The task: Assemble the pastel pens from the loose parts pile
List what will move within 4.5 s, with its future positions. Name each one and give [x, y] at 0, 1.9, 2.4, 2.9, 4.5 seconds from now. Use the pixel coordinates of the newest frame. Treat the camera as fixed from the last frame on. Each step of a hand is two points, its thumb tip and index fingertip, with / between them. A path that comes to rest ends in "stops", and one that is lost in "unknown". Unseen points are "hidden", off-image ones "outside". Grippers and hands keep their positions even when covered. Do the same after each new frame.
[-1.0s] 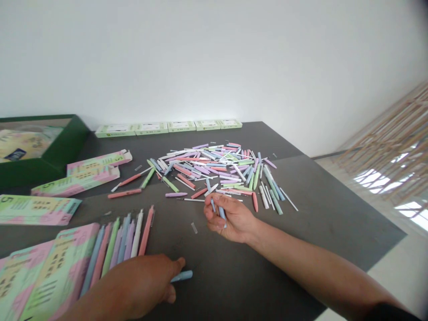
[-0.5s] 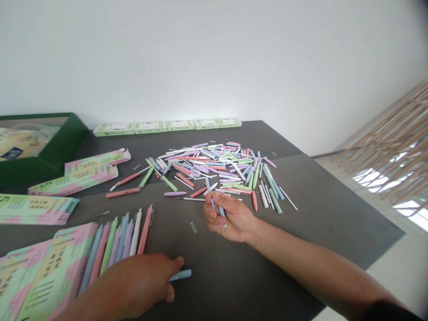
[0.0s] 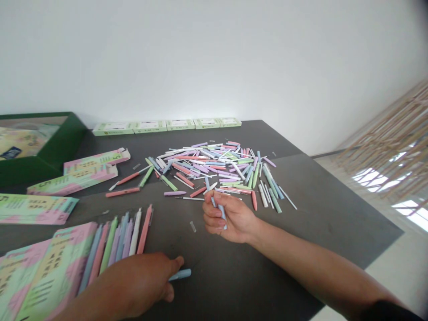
light blue pen lower barrel: [180, 275] hidden hidden [180, 275] [164, 245]
light blue pen upper barrel with clicker: [222, 215] [224, 216] [226, 216] [223, 214] [181, 263]
right hand: [214, 197]/[213, 203] [216, 201]/[217, 206] [218, 208]/[217, 204] [218, 217]/[217, 208] [161, 273]/[153, 268]

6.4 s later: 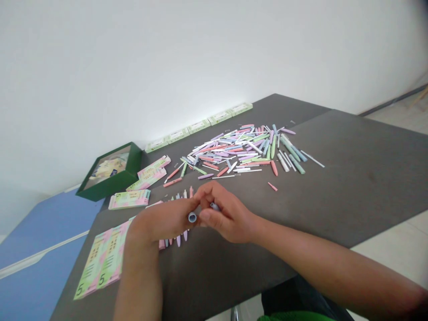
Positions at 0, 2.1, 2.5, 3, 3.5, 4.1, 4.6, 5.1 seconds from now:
light blue pen lower barrel: [193, 218] hidden [194, 197] [199, 198] [206, 200] [203, 200] [199, 200] [197, 199]
light blue pen upper barrel with clicker: [215, 207] [227, 197] [227, 196] [225, 175] [217, 188] [217, 194] [234, 166] [264, 141]
right hand: [200, 215]/[196, 201] [217, 187]/[216, 184] [215, 183]/[217, 184] [214, 177]/[218, 178] [206, 193]/[205, 192] [206, 202]/[199, 193] [233, 158]/[226, 156] [260, 135]/[254, 135]

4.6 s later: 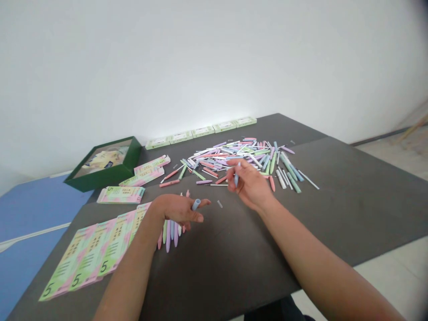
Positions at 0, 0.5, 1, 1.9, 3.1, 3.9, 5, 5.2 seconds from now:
light blue pen lower barrel: [196, 205] [193, 204] [195, 206] [195, 205] [198, 203] [199, 204] [204, 199] [206, 197]
light blue pen upper barrel with clicker: [237, 177] [267, 157] [265, 164] hidden [211, 180] [213, 195] [216, 188] [219, 181]
white ink refill: [219, 185] [219, 185] [219, 185] [214, 185] [203, 186] [202, 197] [205, 189] [208, 186]
left hand: [204, 221]/[207, 203] [202, 220]/[206, 201] [204, 219]/[206, 202] [203, 220]/[205, 204] [202, 225]/[206, 217] [202, 225]/[201, 225] [206, 219]/[202, 218] [209, 217]/[206, 214]
right hand: [237, 168]/[230, 166] [264, 151]/[259, 149] [262, 157]/[257, 156] [219, 185]/[217, 183] [207, 187]/[203, 188] [204, 199]/[205, 200] [206, 191]/[204, 194] [209, 184]/[209, 190]

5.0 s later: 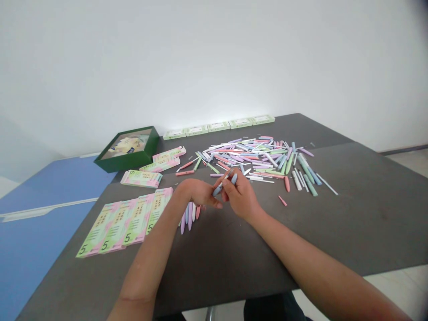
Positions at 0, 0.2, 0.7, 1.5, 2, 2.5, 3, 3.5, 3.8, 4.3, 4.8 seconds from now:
light blue pen upper barrel with clicker: [234, 179] [237, 174] [239, 176] [238, 183] [256, 175] [251, 168] [247, 172] [231, 184] stops
left hand: [220, 209]/[215, 207] [222, 207]/[219, 204] [223, 206]/[219, 206] [221, 207]/[216, 209] [217, 208]/[221, 189] [219, 209]/[222, 191] [219, 210]/[222, 193] [218, 213]/[219, 207] stops
right hand: [224, 181]/[221, 184] [227, 176]/[226, 181] [227, 179]/[226, 181] [226, 186]/[225, 184] [259, 166]/[249, 175] [260, 164]/[251, 165] [254, 168]/[245, 169] [234, 184]/[227, 184] [231, 187]/[227, 185] [228, 188]/[235, 194] [235, 189]/[233, 175]

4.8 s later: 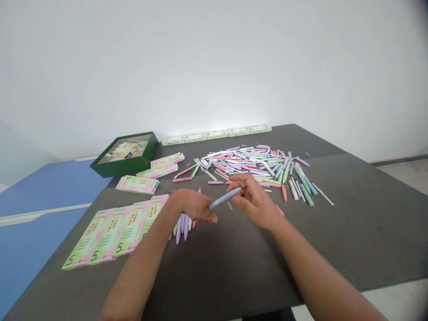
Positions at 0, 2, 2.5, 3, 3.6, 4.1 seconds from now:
light blue pen lower barrel: [215, 204] hidden [247, 215] [243, 212] [250, 205] [251, 203]
light blue pen upper barrel with clicker: [231, 194] hidden [225, 203] [227, 192] [260, 179] [263, 179]
left hand: [217, 223]/[216, 219] [212, 223]/[212, 222] [215, 211]/[218, 190] [224, 213]/[229, 195] [226, 221]/[226, 200] [225, 223]/[227, 206]
right hand: [233, 199]/[231, 184] [224, 217]/[222, 216] [235, 209]/[233, 204] [233, 201]/[225, 196] [266, 165]/[263, 185] [270, 165]/[267, 185]

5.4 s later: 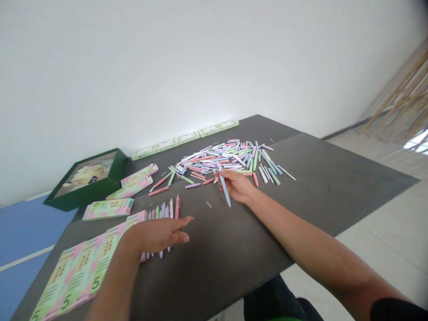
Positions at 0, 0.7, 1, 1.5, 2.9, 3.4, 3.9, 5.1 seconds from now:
light blue pen lower barrel: [227, 199] [199, 220] [189, 227] hidden [176, 223] stops
light blue pen upper barrel with clicker: [221, 178] [196, 190] [186, 194] [172, 201] [175, 204] stops
purple pen lower barrel: [193, 185] [193, 185] [193, 185] [193, 185] hidden [192, 188] [197, 210] [197, 210]
light green pen barrel: [187, 180] [187, 180] [187, 180] [187, 180] [187, 180] [187, 180] [184, 180] [208, 185]
left hand: [189, 236]/[191, 219] [171, 285]/[177, 253] [167, 302]/[175, 265] [168, 299]/[178, 263] [168, 292]/[181, 260] [170, 291]/[187, 258] [173, 293]/[189, 258] unknown

